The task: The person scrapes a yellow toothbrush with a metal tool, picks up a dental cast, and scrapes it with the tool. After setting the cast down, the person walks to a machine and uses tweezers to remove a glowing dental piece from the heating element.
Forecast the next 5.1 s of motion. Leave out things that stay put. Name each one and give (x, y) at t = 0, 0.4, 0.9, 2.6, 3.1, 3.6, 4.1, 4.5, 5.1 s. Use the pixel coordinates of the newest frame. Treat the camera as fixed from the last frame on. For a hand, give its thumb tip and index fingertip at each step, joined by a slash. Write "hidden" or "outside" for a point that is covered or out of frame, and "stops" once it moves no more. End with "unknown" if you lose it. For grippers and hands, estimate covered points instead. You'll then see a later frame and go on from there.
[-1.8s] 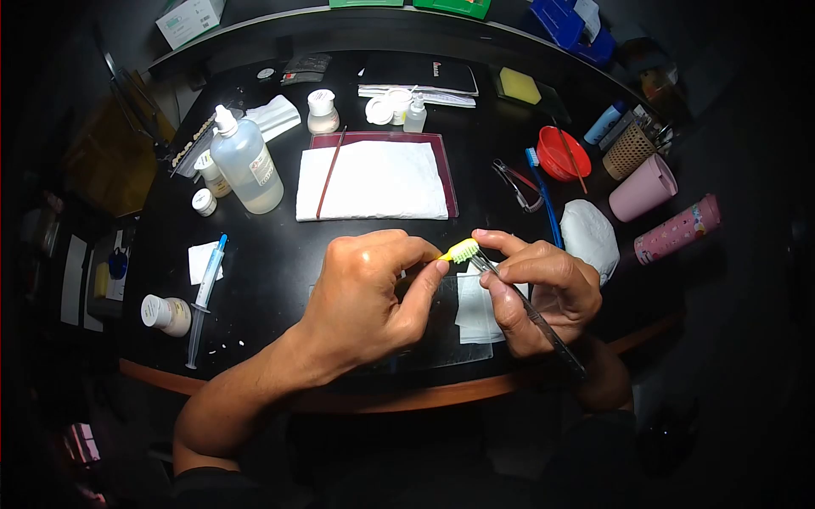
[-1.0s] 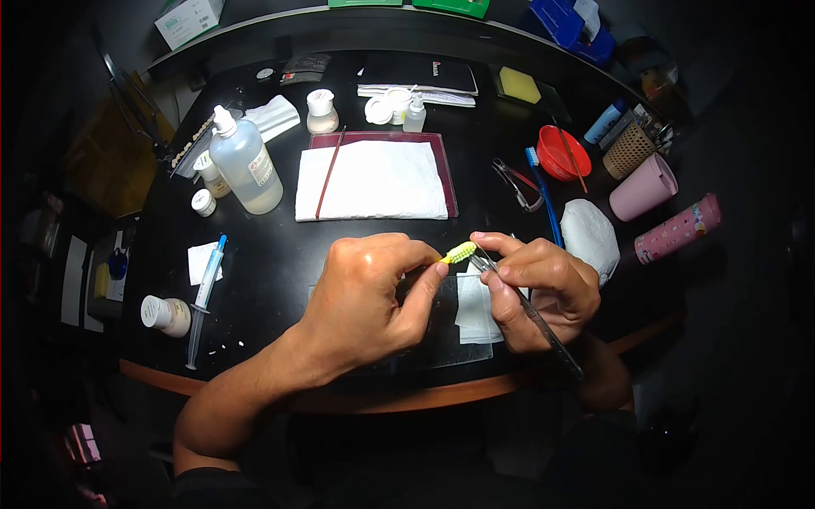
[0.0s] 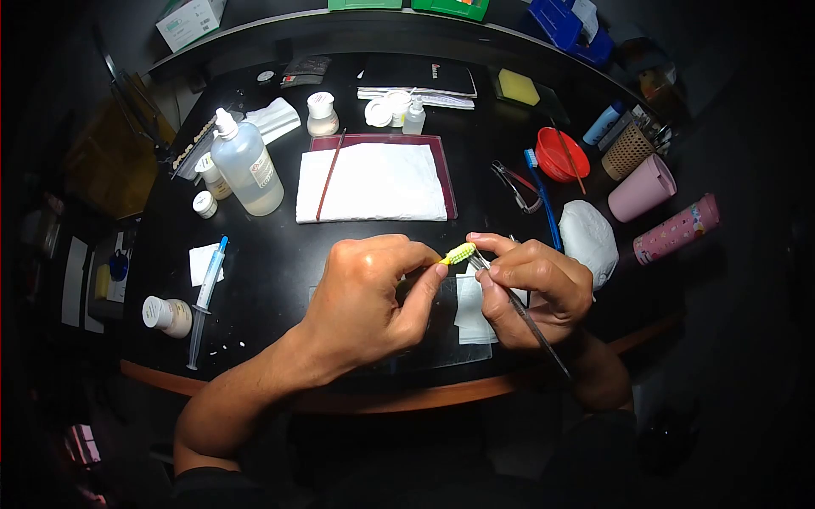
yellow toothbrush: (441, 262) (433, 258) (430, 256) (432, 262) (430, 262) (432, 262) (431, 264) (411, 247) (434, 257)
left hand: (436, 273)/(438, 266) (436, 264)/(437, 255) (432, 262)/(431, 253) (434, 270)/(428, 266) (434, 266)/(431, 262) (434, 268)/(427, 266) (435, 268)/(432, 262) (416, 252)/(414, 247) (425, 267)/(424, 261)

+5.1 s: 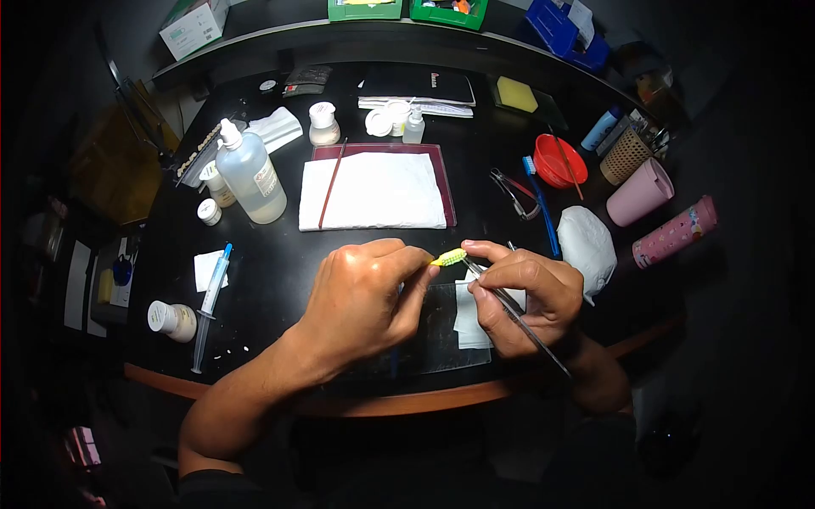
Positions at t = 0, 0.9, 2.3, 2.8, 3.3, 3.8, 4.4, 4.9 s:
yellow toothbrush: (433, 263) (346, 262) (314, 267) stops
metal scalpel tool: (516, 318) (485, 291) hidden hidden hidden hidden (512, 128) (518, 262)
pink dental cast: hidden hidden outside outside outside outside (380, 109) (417, 206)
left hand: (424, 273)/(423, 267) (385, 257)/(382, 250) (397, 251)/(393, 249) (396, 254)/(391, 252) (397, 256)/(394, 251) (397, 257)/(395, 251) (388, 189)/(376, 157) (407, 214)/(420, 178)
right hand: (486, 288)/(484, 284) (444, 275)/(450, 270) outside/(428, 10) outside outside outside (436, 96)/(471, 111) (459, 233)/(492, 249)

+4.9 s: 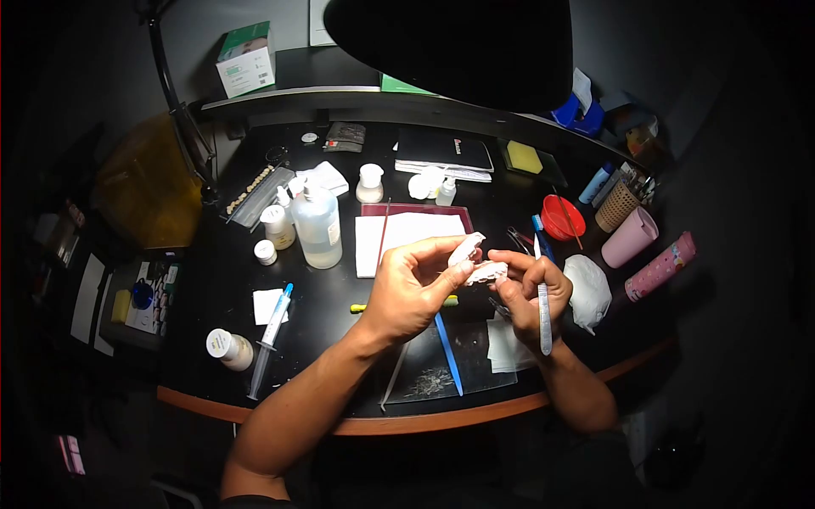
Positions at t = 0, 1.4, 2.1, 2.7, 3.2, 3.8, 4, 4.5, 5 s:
metal scalpel tool: (542, 299) (538, 304) (510, 163) (464, 95) (436, 59) (536, 376) (530, 398) (536, 263) hidden
pink dental cast: (475, 261) (471, 286) (465, 287) hidden hidden (424, 244) (418, 239) (426, 260) hidden
yellow horseshoe-shaped lower dental cast: (361, 59) (361, 59) (361, 59) (398, 51) (409, 55) (485, 331) (490, 343) stops
left hand: (470, 267)/(475, 240) (461, 264)/(470, 259) (449, 267)/(459, 282) (453, 262)/(451, 274) (450, 260)/(447, 275) (404, 227)/(421, 245) (400, 222)/(419, 236) (406, 225)/(435, 247) (474, 227)/(476, 235)
right hand: (500, 280)/(523, 291) (520, 266)/(501, 273) (473, 119)/(458, 142) (411, 63)/(424, 58) (422, 43)/(432, 46) (511, 332)/(530, 354) (503, 364)/(525, 385) (486, 244)/(489, 231) (392, 61)/(401, 64)

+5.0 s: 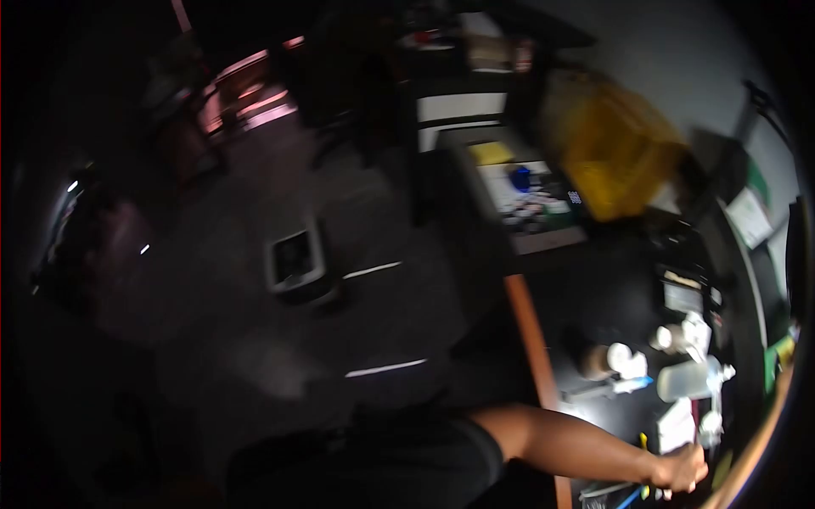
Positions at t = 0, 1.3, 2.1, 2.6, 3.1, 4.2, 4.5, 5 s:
white paper slip: hidden (738, 405) (698, 410) (698, 410) (691, 425) (780, 354) hidden hidden
left hand: (701, 485)/(695, 488) (684, 476)/(672, 477) (637, 462)/(637, 451) (623, 474)/(632, 454) (681, 462)/(689, 442) unknown

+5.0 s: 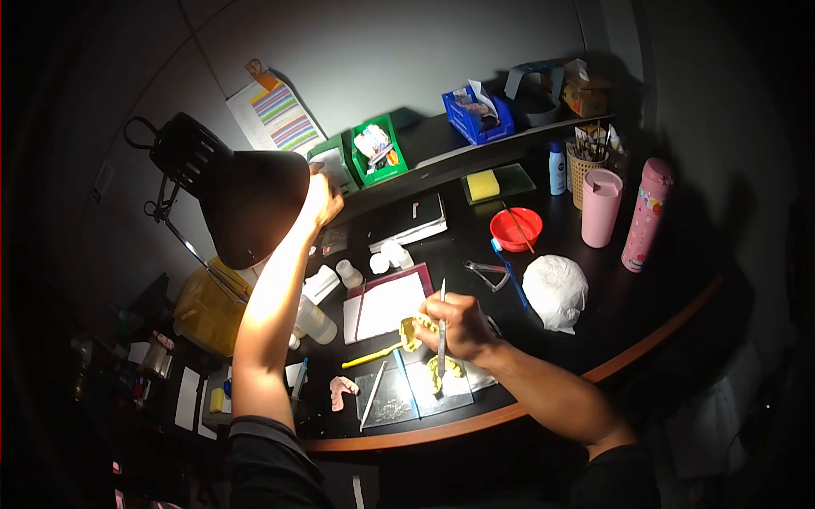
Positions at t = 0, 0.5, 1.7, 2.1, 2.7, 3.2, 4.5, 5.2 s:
metal scalpel tool: (442, 331) (448, 329) (468, 320) (463, 328) (461, 329) (486, 316) (531, 362) (523, 361)
yellow upper dental cast: (416, 333) (405, 328) (351, 339) (355, 335) (353, 344) (355, 352) (353, 365) (348, 365)
white paper slip: (327, 163) (334, 179) stops
left hand: (334, 189)/(333, 184) (396, 337)/(400, 304) (342, 329)/(346, 326) (347, 329)/(352, 320) (343, 337)/(345, 329) (343, 347)/(347, 336) (337, 362)/(337, 353) (314, 403)/(311, 399)
right hand: (419, 325)/(431, 320) (413, 322)/(439, 326) (440, 312)/(457, 314) (433, 329)/(451, 328) (432, 322)/(447, 324) (450, 282)/(455, 292) (540, 345)/(524, 337) (535, 346)/(525, 336)

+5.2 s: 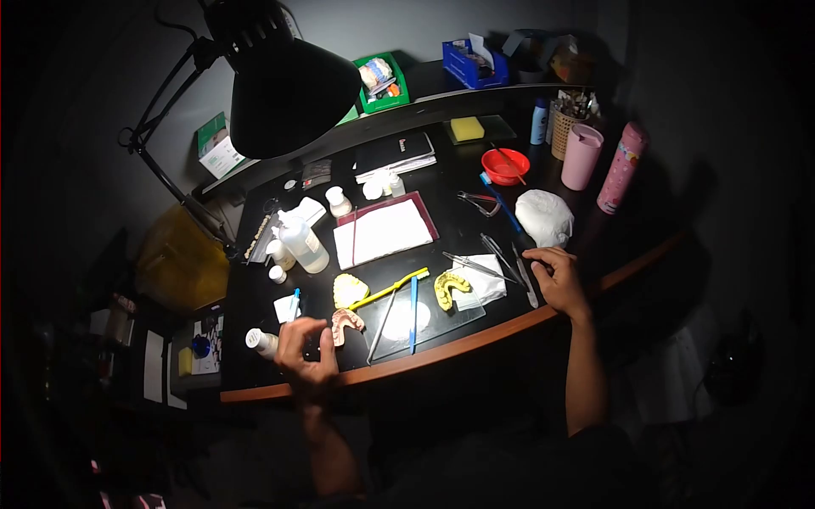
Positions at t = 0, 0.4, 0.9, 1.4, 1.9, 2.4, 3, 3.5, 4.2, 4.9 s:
left hand: (325, 329)/(321, 324) (325, 359)/(322, 378) (323, 365)/(321, 377) (324, 371)/(322, 382) (322, 366)/(318, 389) (327, 374)/(318, 388) (283, 501)/(288, 500) outside outside unknown
right hand: (536, 263)/(526, 254) (531, 270)/(526, 259) (537, 270)/(532, 263) (545, 261)/(542, 262) (550, 251)/(554, 255) (537, 261)/(548, 261) (357, 377)/(372, 373) (238, 489)/(245, 480) outside unknown

